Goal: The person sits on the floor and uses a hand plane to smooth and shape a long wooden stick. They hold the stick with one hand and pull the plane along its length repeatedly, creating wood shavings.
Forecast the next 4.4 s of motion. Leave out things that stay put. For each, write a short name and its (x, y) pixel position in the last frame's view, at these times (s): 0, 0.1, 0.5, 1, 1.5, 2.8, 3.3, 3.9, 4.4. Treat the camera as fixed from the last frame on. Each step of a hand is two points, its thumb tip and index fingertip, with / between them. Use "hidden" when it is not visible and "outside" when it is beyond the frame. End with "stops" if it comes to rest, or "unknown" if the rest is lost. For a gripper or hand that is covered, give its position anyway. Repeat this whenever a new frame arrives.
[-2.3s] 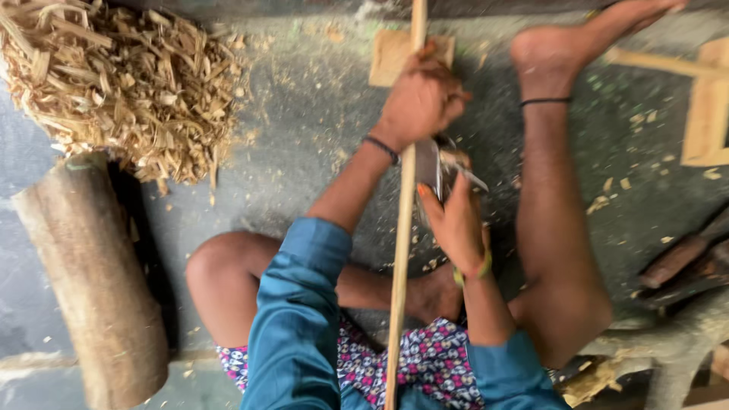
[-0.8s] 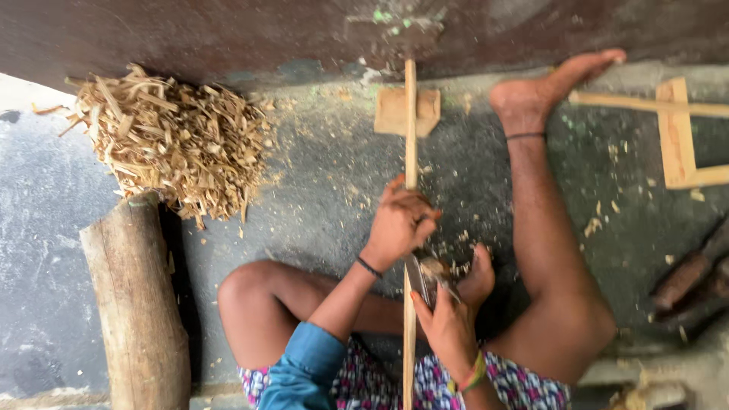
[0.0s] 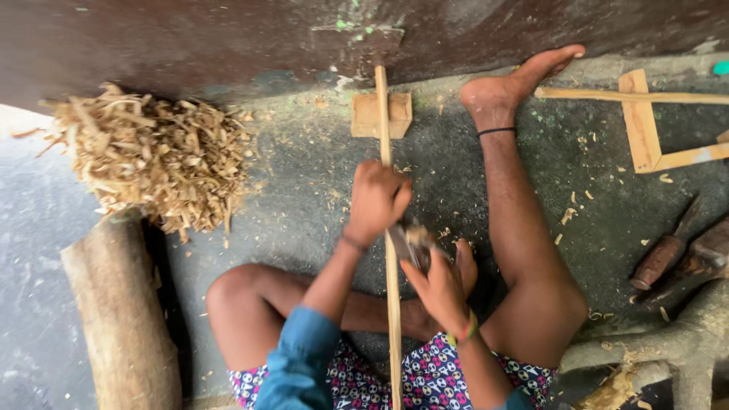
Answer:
metal hand plane: (408, 237) (408, 258) (472, 296) (501, 302) (450, 282) (437, 262) (410, 293) (406, 266) (409, 284)
long wooden stick: (391, 241) (391, 241) (400, 247) (400, 237) (412, 238) (394, 219) stops
left hand: (410, 186)/(404, 187) (388, 225)/(380, 209) (417, 355)/(406, 334) (408, 323)/(405, 321) (409, 322)/(414, 338) (328, 269)/(338, 268) (416, 251)/(409, 237) (414, 228)/(414, 223) (414, 243)/(413, 240)
right hand: (405, 263)/(420, 250) (411, 287)/(422, 269) (473, 324)/(475, 304) (502, 337)/(508, 311) (455, 309)/(458, 284) (442, 293)/(450, 268) (406, 322)/(419, 305) (400, 298)/(428, 262) (403, 313)/(430, 277)

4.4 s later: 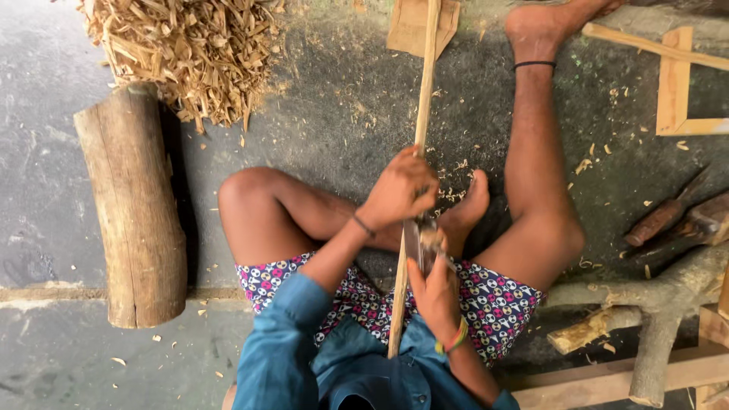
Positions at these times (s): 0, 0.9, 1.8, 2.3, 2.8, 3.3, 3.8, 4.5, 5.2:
metal hand plane: (421, 231) (423, 241) (423, 254) (426, 198) (422, 263) (440, 161) (419, 243) (430, 203) (432, 191)
long wooden stick: (418, 154) (418, 154) (418, 154) (418, 154) (418, 154) (418, 154) (418, 154) (418, 154) (418, 189)
left hand: (434, 192)/(433, 188) (434, 199)/(437, 196) (433, 218)/(434, 215) (437, 160)/(437, 157) (433, 228)/(435, 222) (458, 121)/(451, 123) (430, 208)/(427, 202) (439, 166)/(443, 157) (419, 274)/(414, 272)
right hand: (411, 259)/(443, 228) (412, 266)/(442, 239) (413, 284)/(440, 259) (415, 230)/(448, 202) (411, 290)/(440, 262) (429, 184)/(450, 173) (409, 275)/(436, 249) (417, 228)/(440, 208) (425, 227)/(454, 201)

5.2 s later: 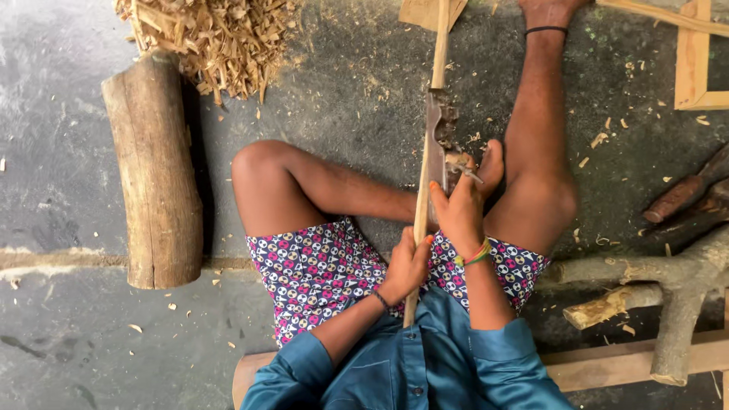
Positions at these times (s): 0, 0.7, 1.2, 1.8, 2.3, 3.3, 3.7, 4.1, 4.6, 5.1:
metal hand plane: (440, 146) (435, 156) (433, 157) (433, 174) (439, 169) (445, 105) (438, 189) (446, 110) (452, 167) (450, 85)
long wooden stick: (427, 154) (427, 146) (426, 115) stops
left hand: (428, 237)/(423, 236) (422, 240)/(421, 237) (462, 112)/(456, 96) (437, 136)/(438, 133) (445, 126)/(442, 122) (451, 77)/(444, 75) (440, 149)/(434, 145) (449, 68)/(441, 72) (461, 129)/(451, 129) (462, 47)/(450, 48)
right hand: (433, 183)/(463, 155) (428, 195)/(458, 165) (424, 185)/(456, 152) (423, 202)/(451, 171) (427, 199)/(466, 170) (443, 141)/(465, 125) (432, 218)/(447, 205) (441, 141)/(461, 125) (443, 199)/(460, 187) (441, 121)/(469, 105)

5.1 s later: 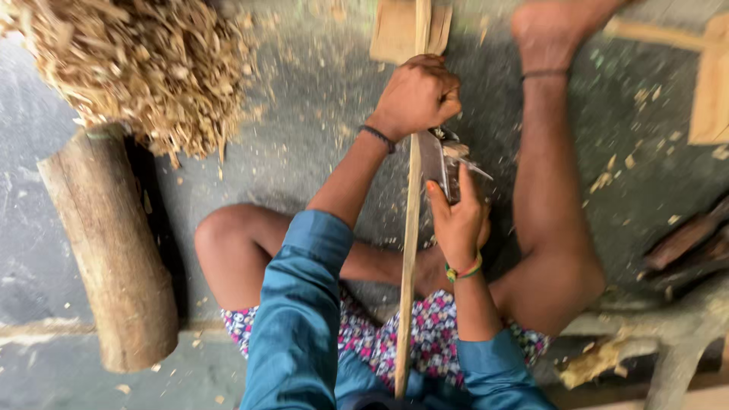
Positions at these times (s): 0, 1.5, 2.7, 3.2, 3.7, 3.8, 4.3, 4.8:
metal hand plane: (439, 146) (421, 270) (426, 151) (422, 262) (423, 176) (423, 201) (422, 221) (418, 197)
left hand: (452, 104)/(438, 104) (429, 237)/(421, 233) (437, 111)/(431, 111) (432, 225)/(430, 219) (443, 131)/(438, 129) (438, 160)/(436, 153) (434, 185)/(427, 183) (441, 154)/(438, 152)
right hand: (428, 186)/(459, 166) (412, 295)/(428, 286) (418, 192)/(447, 172) (408, 293)/(425, 281) (411, 218)/(444, 198) (411, 232)/(443, 213) (405, 252)/(419, 238) (408, 236)/(441, 215)

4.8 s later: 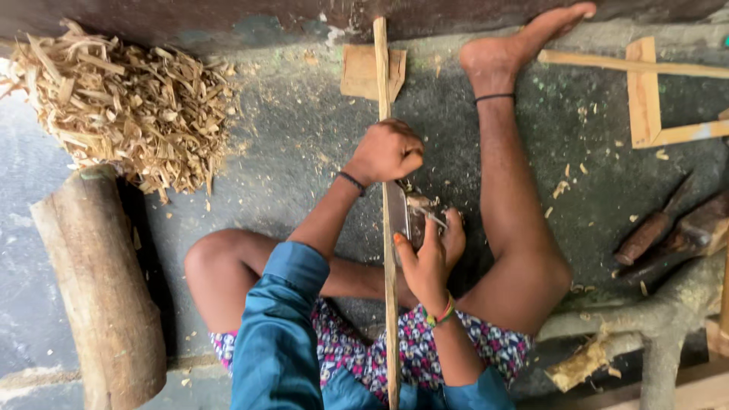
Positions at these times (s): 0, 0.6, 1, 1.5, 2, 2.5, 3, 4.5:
metal hand plane: (402, 196) (402, 246) (394, 219) (403, 188) (407, 210) (393, 233) (418, 265) (651, 243)
left hand: (418, 155)/(416, 154) (420, 202)/(417, 201) (407, 184)/(406, 182) (424, 141)/(415, 142) (428, 175)/(418, 174) (383, 185)/(375, 190) (411, 230)/(391, 215) (450, 213)/(440, 176)
right hand: (396, 234)/(425, 210) (416, 246)/(412, 233) (404, 221)/(399, 216) (404, 196)/(414, 179) (425, 224)/(425, 216) (404, 245)/(432, 215) (438, 286)/(432, 265) (592, 234)/(620, 230)

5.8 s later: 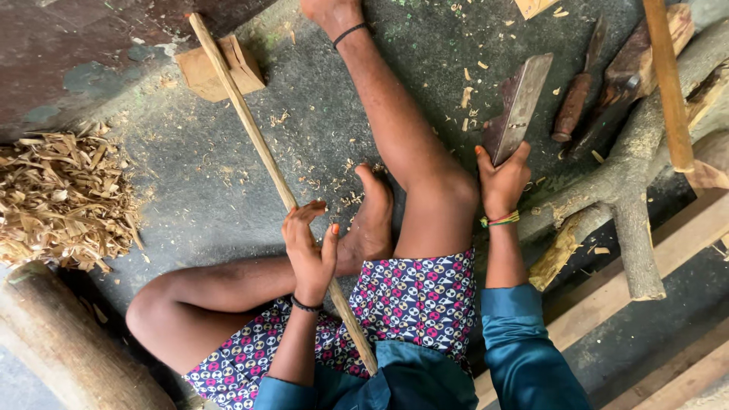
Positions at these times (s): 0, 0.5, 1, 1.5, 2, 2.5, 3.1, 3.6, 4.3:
metal hand plane: (518, 110) (505, 119) (506, 118) (507, 112) (517, 112) (334, 206) (313, 224) (327, 206) (327, 214)
left hand: (335, 224)/(323, 211) (335, 223)/(322, 212) (335, 227)/(323, 217) (333, 225)/(321, 215) (327, 215)/(315, 196) (275, 241)/(298, 184) (229, 225)/(277, 203) (241, 184)/(258, 172) (318, 162)/(311, 174)
right hand: (478, 149)/(512, 145) (471, 155)/(506, 151) (473, 156)/(506, 152) (476, 154)/(511, 148) (477, 151)/(520, 146) (371, 190)/(385, 173) (352, 257)/(338, 213) (336, 250)/(347, 230) (332, 239)/(343, 215)

